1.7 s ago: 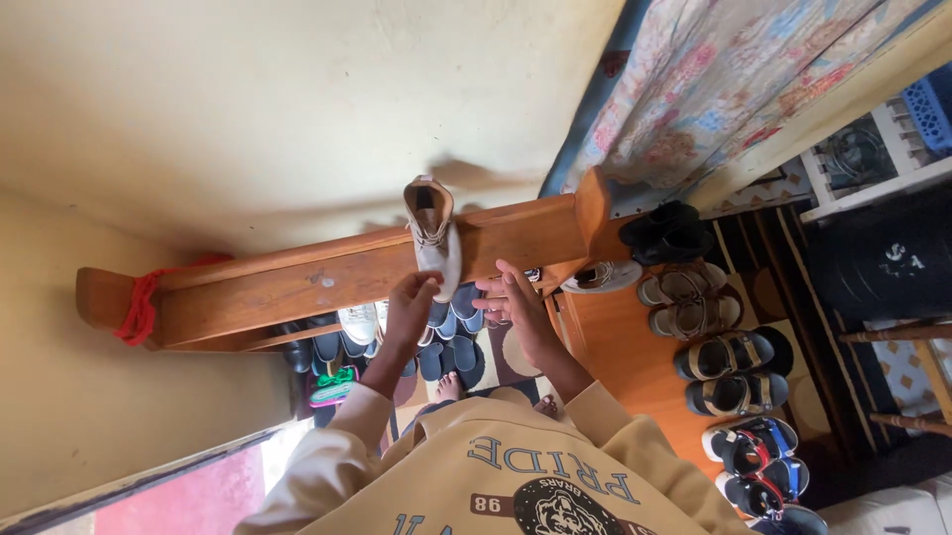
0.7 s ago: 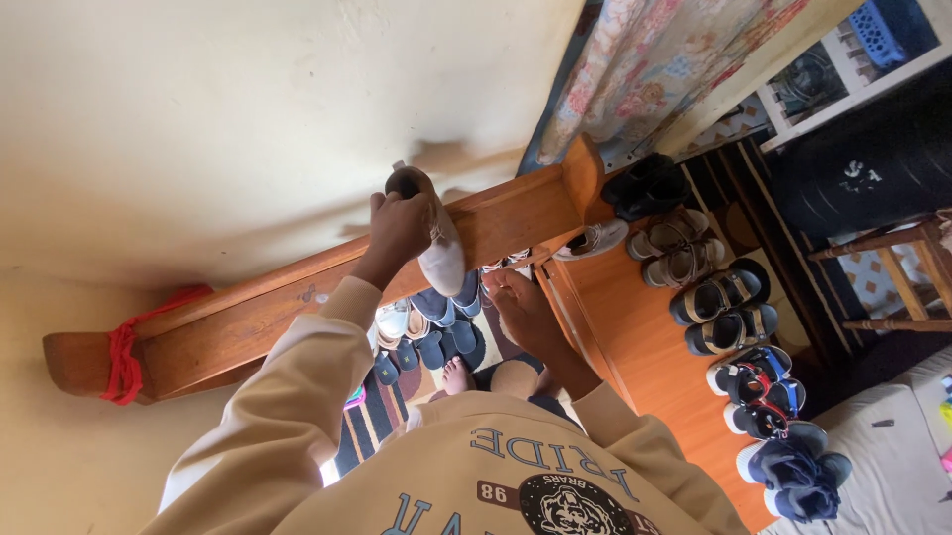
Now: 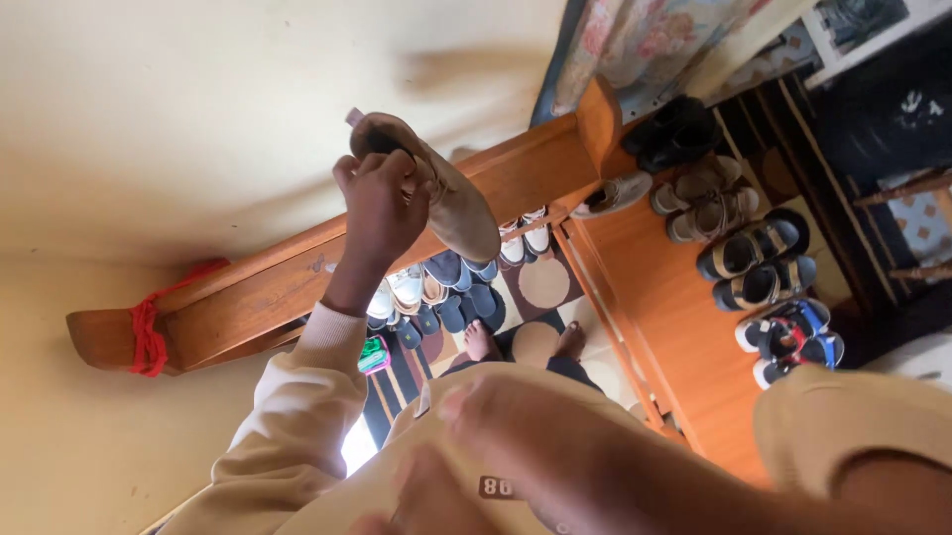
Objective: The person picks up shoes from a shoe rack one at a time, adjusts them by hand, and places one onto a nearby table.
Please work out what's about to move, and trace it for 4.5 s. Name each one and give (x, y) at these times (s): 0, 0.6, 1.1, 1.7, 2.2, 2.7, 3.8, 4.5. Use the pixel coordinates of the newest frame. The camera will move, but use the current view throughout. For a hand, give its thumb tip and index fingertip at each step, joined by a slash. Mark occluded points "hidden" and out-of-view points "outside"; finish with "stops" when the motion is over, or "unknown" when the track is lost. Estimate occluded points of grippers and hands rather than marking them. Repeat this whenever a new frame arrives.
beige suede ankle boot: (439, 190) (506, 175) (551, 213) (567, 225) (617, 241) (671, 293) (654, 317) (685, 323)
left hand: (428, 183)/(416, 181) (506, 183)/(485, 189) (573, 267)/(574, 262) (576, 295)/(579, 260) (582, 256)/(605, 251) (678, 328)/(672, 305) (699, 349)/(684, 330) (747, 387)/(744, 354)
right hand: (483, 532)/(448, 459) (585, 222)/(566, 205) (569, 264)/(576, 230) (586, 272)/(601, 256) (630, 296)/(624, 285) (685, 352)/(670, 335) (732, 325)/(711, 326) (743, 311)/(695, 300)

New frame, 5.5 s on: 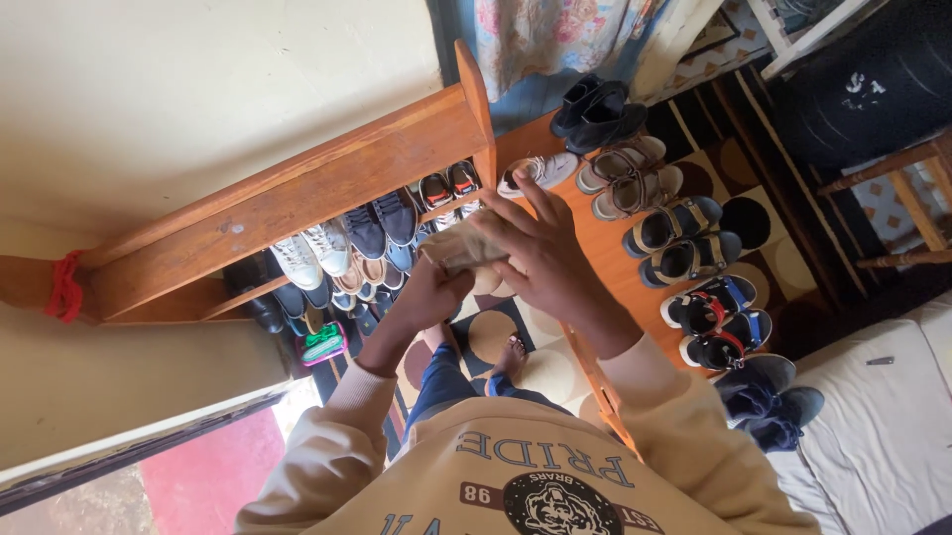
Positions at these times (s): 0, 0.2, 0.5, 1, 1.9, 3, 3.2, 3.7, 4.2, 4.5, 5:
beige suede ankle boot: (464, 244) (475, 246) (481, 262) (481, 274) (519, 215) (510, 244) (505, 247) (512, 247) stops
left hand: (468, 274)/(484, 248) (471, 271)/(474, 247) (476, 247)/(480, 262) (512, 321)/(505, 313) (490, 253)/(499, 241) (492, 280)/(497, 275) (493, 283)/(492, 279) (502, 284)/(495, 283) (488, 285)/(499, 278) (482, 272)/(507, 266) (485, 278)/(511, 275)
right hand: (499, 261)/(475, 217) (496, 268)/(486, 228) (480, 296)/(499, 258) (502, 259)/(515, 273) (526, 281)/(525, 279) (506, 272)/(507, 264) (493, 273)/(503, 264) (508, 274)/(512, 264) (498, 283)/(514, 286) (496, 281)/(508, 287) (502, 290)/(518, 293)

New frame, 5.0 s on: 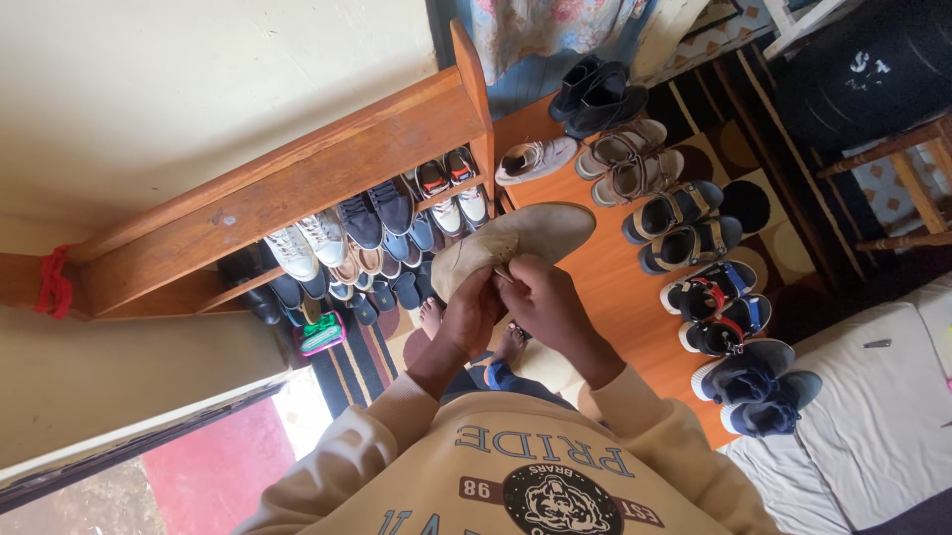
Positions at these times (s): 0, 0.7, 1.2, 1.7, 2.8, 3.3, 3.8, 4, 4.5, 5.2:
beige suede ankle boot: (512, 242) (524, 250) (521, 254) (522, 264) (532, 241) (537, 215) (532, 166) (547, 134) (550, 75) (526, 70)
left hand: (482, 269)/(509, 266) (483, 264)/(509, 260) (489, 263)/(513, 264) (512, 278)/(521, 280) (520, 256)/(520, 253) (543, 229)/(546, 233) (550, 198)/(552, 164) (539, 172)/(542, 140) (540, 124)/(540, 90) (531, 122)/(510, 89)
right hand: (501, 281)/(516, 283) (498, 277)/(516, 286) (506, 279)/(515, 278) (523, 289)/(530, 291) (523, 277)/(526, 278) (540, 237)/(546, 237) (554, 180)/(567, 190) (558, 145)/(569, 154) (552, 84)/(558, 91) (520, 75)/(525, 77)

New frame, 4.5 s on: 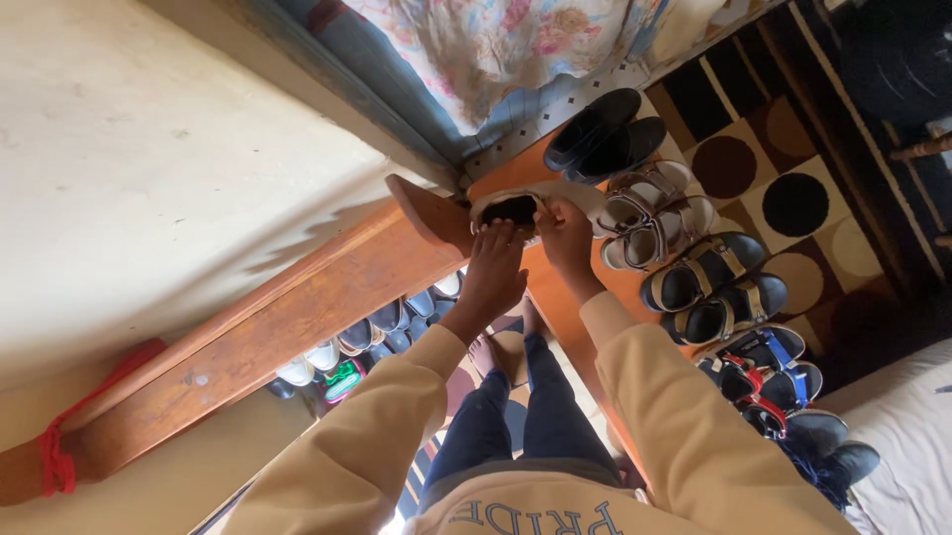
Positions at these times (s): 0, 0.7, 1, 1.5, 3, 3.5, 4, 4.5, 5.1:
beige suede ankle boot: (533, 208) (508, 172) (504, 179) (506, 185) (518, 214) stops
left hand: (523, 272)/(520, 232) (518, 232)/(491, 195) (519, 231)/(496, 201) (523, 243)/(500, 212) (469, 420)/(467, 397) (463, 480)/(461, 455) outside/(445, 507) outside outside
right hand: (537, 214)/(545, 220) (500, 181)/(507, 182) (501, 186)/(508, 186) (500, 194)/(509, 194) (507, 398)/(501, 393) (501, 480)/(493, 469) outside/(478, 521) outside outside

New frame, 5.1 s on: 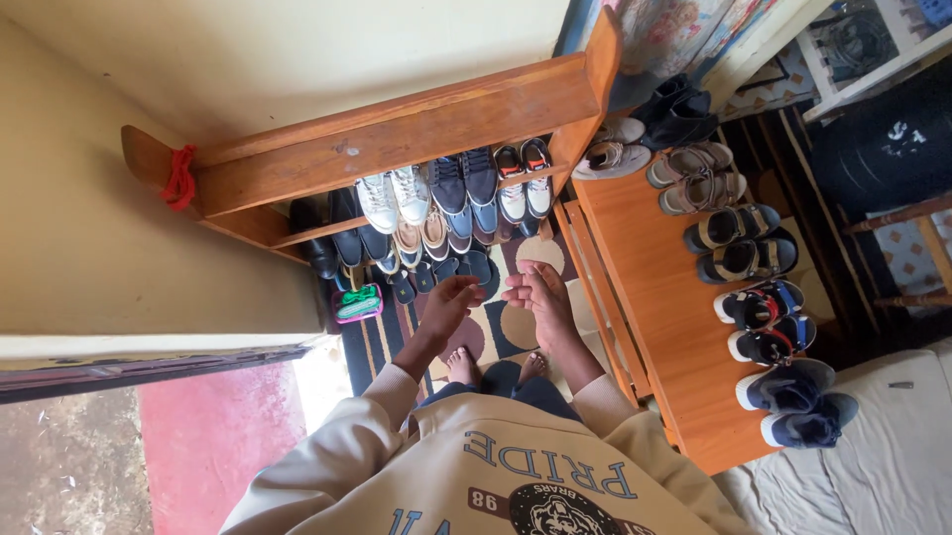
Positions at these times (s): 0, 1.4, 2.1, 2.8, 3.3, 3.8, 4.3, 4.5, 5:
white lace-up sneaker: (378, 204) (378, 204) (374, 203) (440, 222) (496, 207) (520, 215) (530, 210) (529, 218) (534, 220)
left hand: (471, 287)/(477, 281) (388, 214)/(369, 180) (362, 173)/(359, 161) (405, 230)/(414, 233) (473, 232)/(490, 226) (505, 231)/(519, 225) (506, 252)/(527, 244) (506, 256)/(526, 245) (519, 267)/(535, 246)
right hand: (531, 266)/(520, 264) (436, 213)/(429, 213) (427, 223)/(423, 226) (445, 245)/(443, 244) (486, 247)/(495, 253) (528, 266)/(529, 276) (535, 240)/(543, 227) (536, 246)/(541, 238) (554, 227)/(563, 218)

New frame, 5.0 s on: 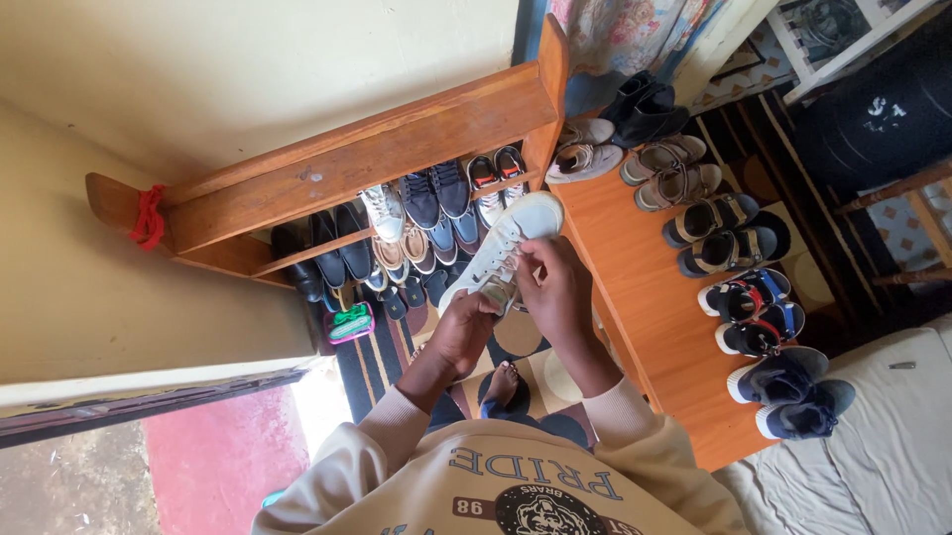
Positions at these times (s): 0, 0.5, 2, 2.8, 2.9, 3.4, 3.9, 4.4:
left hand: (491, 301)/(506, 277) (489, 304)/(502, 285) (492, 314)/(509, 295) (494, 321)/(516, 283) (492, 317)/(516, 277) (491, 320)/(508, 268) (501, 327)/(516, 295) (503, 332)/(518, 305)
right hand: (520, 261)/(527, 251) (516, 271)/(517, 263) (505, 286)/(503, 276) (526, 273)/(530, 273) (526, 294)/(527, 287) (522, 304)/(523, 305) (507, 292)/(511, 286) (512, 289)/(512, 281)

